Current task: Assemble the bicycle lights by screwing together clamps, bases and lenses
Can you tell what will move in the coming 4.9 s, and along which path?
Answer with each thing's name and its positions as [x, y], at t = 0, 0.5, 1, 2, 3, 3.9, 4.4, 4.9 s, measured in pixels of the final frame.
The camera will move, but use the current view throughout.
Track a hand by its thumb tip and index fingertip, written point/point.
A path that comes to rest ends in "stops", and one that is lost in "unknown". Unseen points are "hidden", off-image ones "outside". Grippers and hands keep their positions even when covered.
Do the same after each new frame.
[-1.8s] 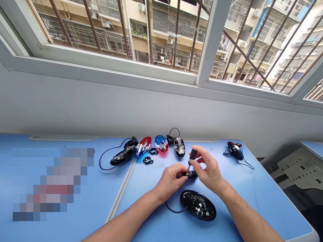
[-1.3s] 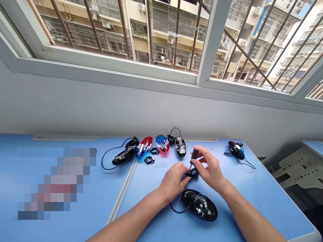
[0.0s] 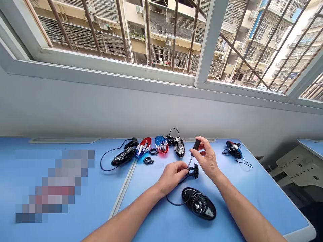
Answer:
small black-handled screwdriver: [194, 150] [191, 154] [191, 154] [192, 154] [191, 156] [192, 154] stops
right hand: [192, 150]/[195, 139] [190, 154]/[190, 143] [190, 155]/[189, 143] [191, 155]/[192, 144] [191, 157]/[189, 147] [193, 155]/[190, 145] [192, 154]/[190, 144] [195, 152]/[191, 145]

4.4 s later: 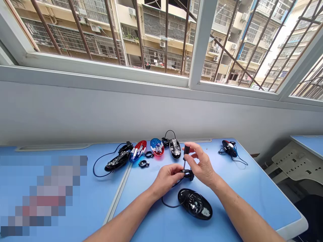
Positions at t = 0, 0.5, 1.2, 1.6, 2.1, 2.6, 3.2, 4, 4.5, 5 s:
right hand: [187, 156]/[184, 146] [189, 153]/[185, 146] [184, 152]/[183, 145] [185, 151]/[181, 143] [183, 154]/[178, 145] [182, 156]/[177, 145] [187, 151]/[182, 143] [186, 152]/[178, 143] [186, 149]/[184, 138] [187, 148]/[187, 138]

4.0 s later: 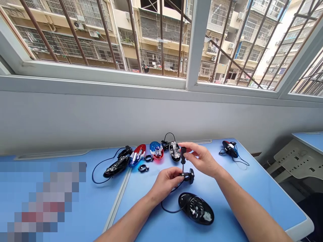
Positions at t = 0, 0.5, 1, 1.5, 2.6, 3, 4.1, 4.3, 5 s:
small black-handled screwdriver: [183, 156] [186, 152] [187, 151] [188, 151] [185, 154] [185, 153] [185, 155] stops
right hand: [185, 155]/[177, 147] [186, 152]/[183, 141] [187, 151]/[186, 141] [187, 150]/[187, 142] [184, 153]/[184, 144] [184, 153]/[184, 145] [184, 154]/[184, 147] stops

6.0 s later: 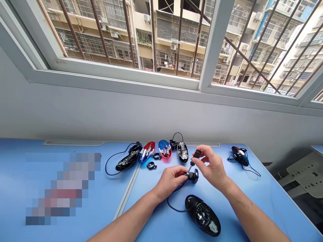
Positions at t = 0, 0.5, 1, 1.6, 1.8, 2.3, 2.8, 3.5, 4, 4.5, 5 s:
small black-handled screwdriver: [194, 159] [193, 160] [192, 161] [191, 162] [193, 162] [191, 161] [192, 162] [188, 164] [190, 163] [190, 163] [192, 160]
left hand: [188, 178]/[190, 176] [188, 178]/[190, 177] [187, 180]/[191, 180] [187, 181]/[190, 181] [187, 181]/[191, 181] [187, 181]/[189, 184] [186, 181]/[187, 185] [185, 181]/[184, 185] [186, 181]/[185, 185] [186, 182]/[187, 186] [187, 181]/[192, 181]
right hand: [194, 158]/[196, 151] [195, 160]/[190, 152] [196, 160]/[189, 151] [195, 160]/[188, 153] [195, 160]/[192, 155] [194, 160]/[188, 152] [192, 159]/[192, 152] [190, 163]/[187, 157] [192, 163]/[188, 158] [190, 161]/[186, 153] [193, 159]/[192, 153]

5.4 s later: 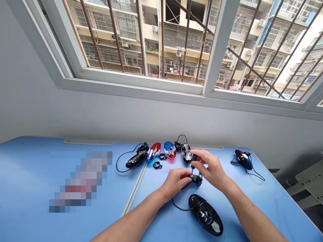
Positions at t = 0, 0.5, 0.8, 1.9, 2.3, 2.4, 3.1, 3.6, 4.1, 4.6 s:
right hand: [195, 162]/[189, 153] [193, 162]/[195, 158] [195, 163]/[188, 152] [196, 159]/[195, 153] [194, 161]/[192, 154] [193, 162]/[192, 155] [194, 165]/[192, 160] [193, 164]/[190, 157] [194, 164]/[188, 156] [193, 166]/[187, 158]

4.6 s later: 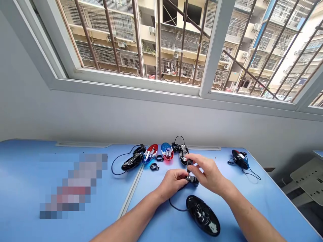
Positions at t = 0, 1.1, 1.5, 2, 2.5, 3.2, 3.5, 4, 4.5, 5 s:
right hand: [190, 167]/[184, 159] [194, 164]/[186, 150] [189, 166]/[186, 157] [193, 165]/[184, 156] [189, 164]/[188, 155] [188, 166]/[188, 158] [190, 167]/[183, 157] [189, 165]/[186, 156] [191, 166]/[188, 163] [193, 166]/[184, 158]

